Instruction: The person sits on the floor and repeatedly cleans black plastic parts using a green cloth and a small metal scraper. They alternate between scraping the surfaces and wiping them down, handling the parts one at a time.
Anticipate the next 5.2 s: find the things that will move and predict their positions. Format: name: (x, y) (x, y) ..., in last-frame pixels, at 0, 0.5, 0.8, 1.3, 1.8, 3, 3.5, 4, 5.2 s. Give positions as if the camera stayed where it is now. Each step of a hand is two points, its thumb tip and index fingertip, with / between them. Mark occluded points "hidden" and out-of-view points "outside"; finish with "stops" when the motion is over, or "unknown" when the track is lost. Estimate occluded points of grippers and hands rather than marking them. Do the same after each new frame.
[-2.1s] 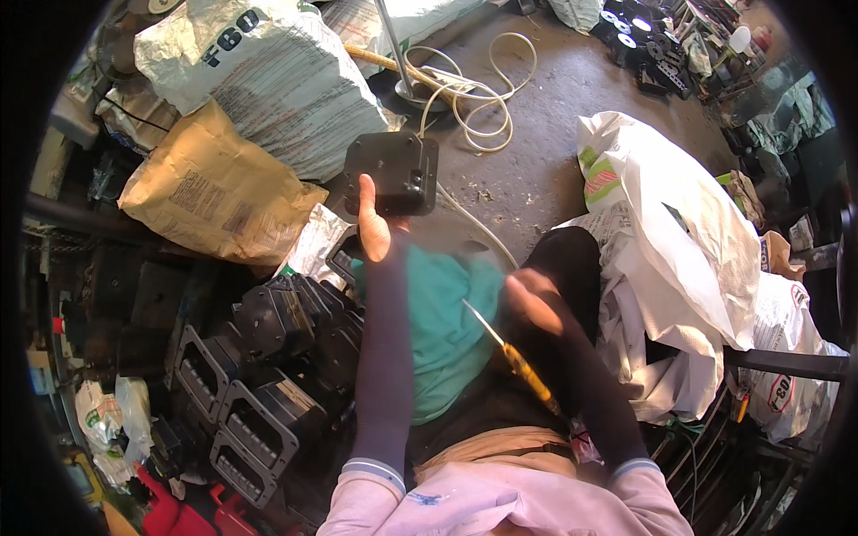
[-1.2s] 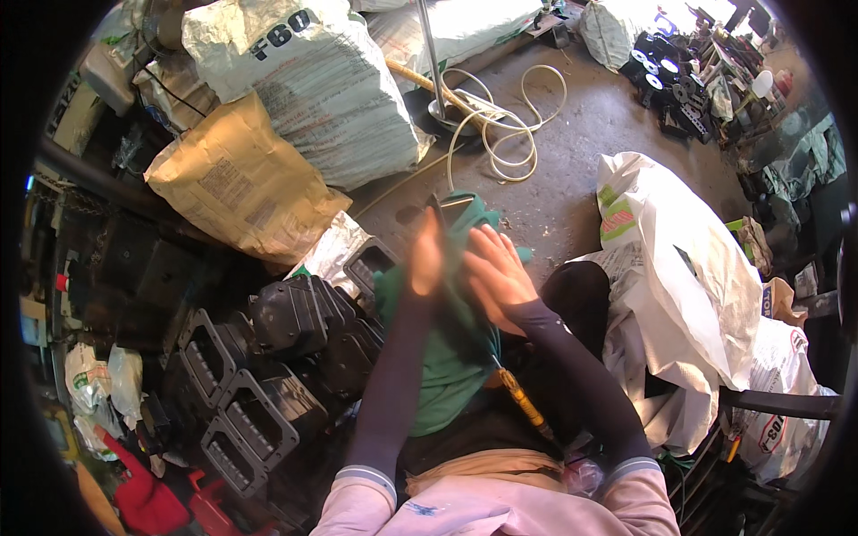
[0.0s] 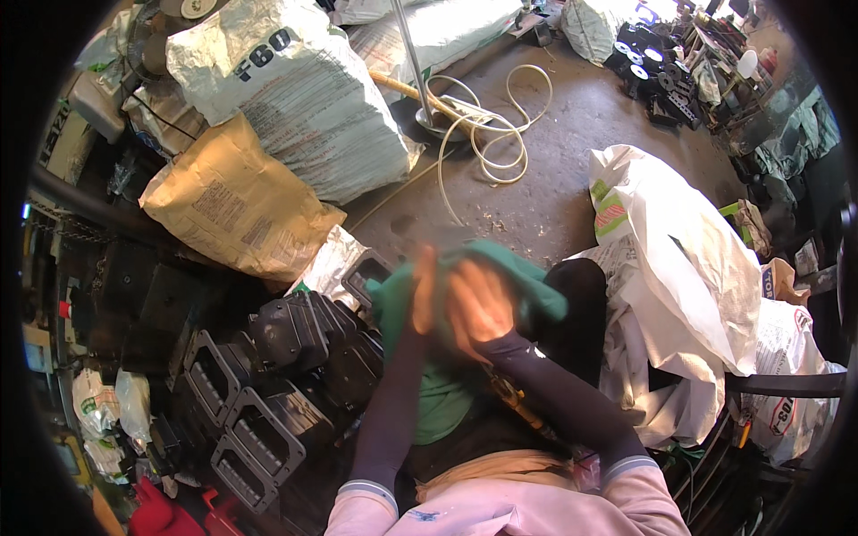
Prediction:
black plastic housing: (442, 268) (467, 271) (461, 276) (465, 299) (433, 344) (413, 286) (390, 310) (412, 337) (457, 297)
green cloth: (449, 335) (432, 349) (441, 348) (431, 334) (439, 378) (458, 343) (438, 378) (439, 404) (450, 399)
left hand: (427, 256)/(449, 244) (482, 303)/(486, 264) (451, 269)/(469, 259) (505, 360)/(495, 303) (400, 362)/(426, 331) (350, 307)/(396, 280) (318, 324)/(351, 292) (327, 332)/(382, 309) (481, 338)/(438, 274)
right hand: (452, 296)/(450, 272) (484, 261)/(476, 244) (480, 315)/(467, 283) (480, 289)/(469, 280) (468, 320)/(462, 282) (421, 374)/(414, 353) (447, 343)/(450, 330) (469, 309)/(473, 298) (488, 302)/(499, 280)

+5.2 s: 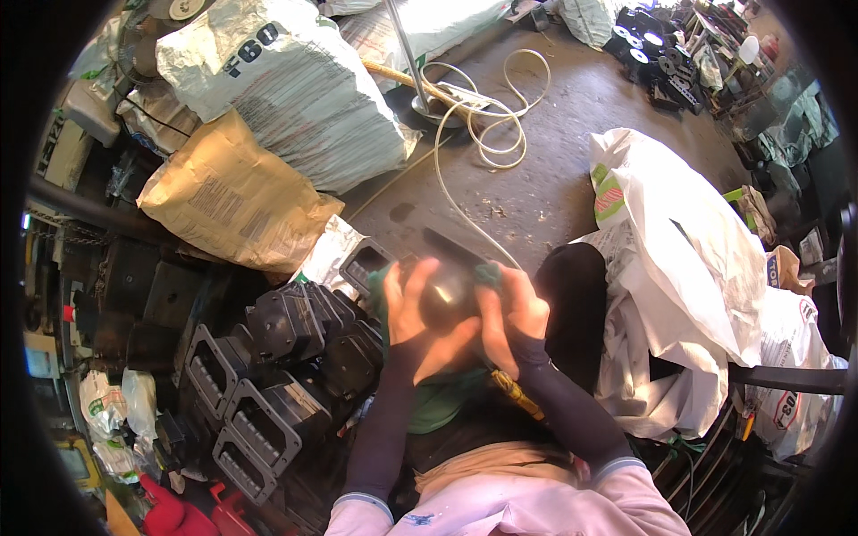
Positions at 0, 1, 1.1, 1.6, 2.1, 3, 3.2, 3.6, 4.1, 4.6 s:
black plastic housing: (449, 284) (414, 344) (422, 347) (415, 282) (419, 319) (413, 280) (431, 288) (421, 290) (412, 299) (416, 295)
green cloth: (442, 389) (427, 297) (431, 306) (435, 386) (437, 391) (437, 384) (436, 394) (433, 385) (448, 355) (435, 384)
left hand: (474, 325)/(428, 261) (370, 306)/(401, 278) (376, 310)/(402, 277) (372, 302)/(363, 235) (370, 314)/(379, 270) (418, 331)/(369, 270) (414, 328)/(381, 274) (382, 319)/(369, 279) (352, 300)/(367, 277) (367, 290)/(373, 273)
right hand: (480, 289)/(490, 266) (380, 347)/(360, 294) (394, 311)/(379, 257) (460, 291)/(462, 259) (461, 281)/(464, 249) (424, 328)/(426, 317) (418, 337)/(423, 333) (428, 364)/(411, 345) (534, 268)/(550, 241) (482, 333)/(486, 293)

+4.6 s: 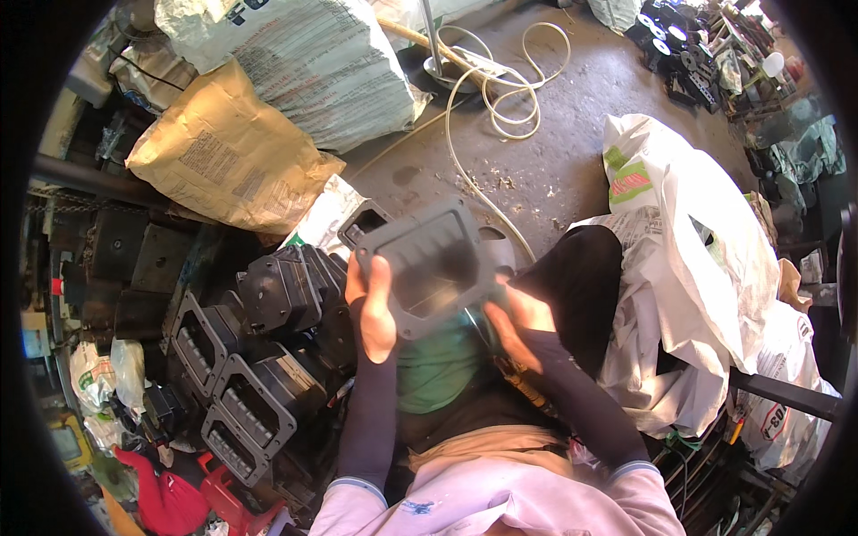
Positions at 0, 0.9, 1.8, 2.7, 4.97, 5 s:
black plastic housing: (428, 267) (435, 263) (439, 253) (422, 278) (453, 172) (454, 171)
green cloth: (440, 362) (443, 364) (453, 359) (459, 345) (454, 322) (454, 322)
yellow-handled metal scraper: (513, 375) (513, 375) (513, 375) (513, 375) (524, 206) (529, 205)
left hand: (375, 258)/(381, 239) (407, 248)/(393, 233) (410, 257)/(391, 240) (358, 281)/(375, 252) (414, 156)/(424, 143) (411, 156)/(421, 142)
right hand: (492, 310)/(499, 268) (431, 291)/(443, 295) (445, 280)/(455, 279) (544, 320)/(550, 300) (503, 227)/(518, 218) (506, 223)/(521, 215)

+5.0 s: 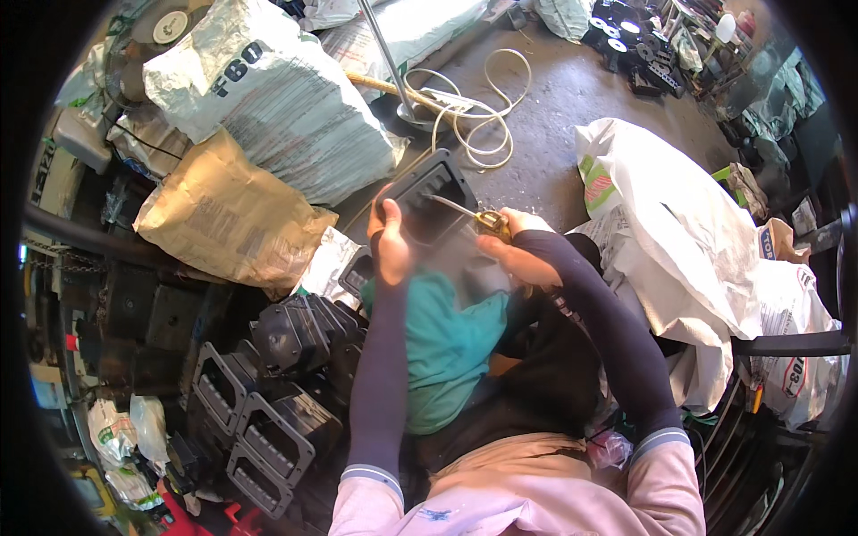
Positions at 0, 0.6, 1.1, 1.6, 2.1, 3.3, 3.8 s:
black plastic housing: (429, 204) (441, 206) (435, 198) (415, 188) (418, 189) (427, 192) (429, 194)
yellow-handled metal scraper: (488, 221) (502, 235) (485, 264) (487, 243) (446, 235) (475, 198) (493, 205)
left hand: (389, 197)/(397, 183) (402, 197)/(409, 185) (424, 201)/(415, 188) (397, 195)/(383, 188) (398, 191)/(385, 191) (405, 189)/(390, 192) (405, 190)/(393, 193)
right hand: (479, 241)/(494, 233) (479, 233)/(475, 249) (483, 286)/(499, 265) (481, 264)/(503, 254) (452, 244)/(458, 234) (466, 218)/(488, 206) (482, 224)/(504, 213)

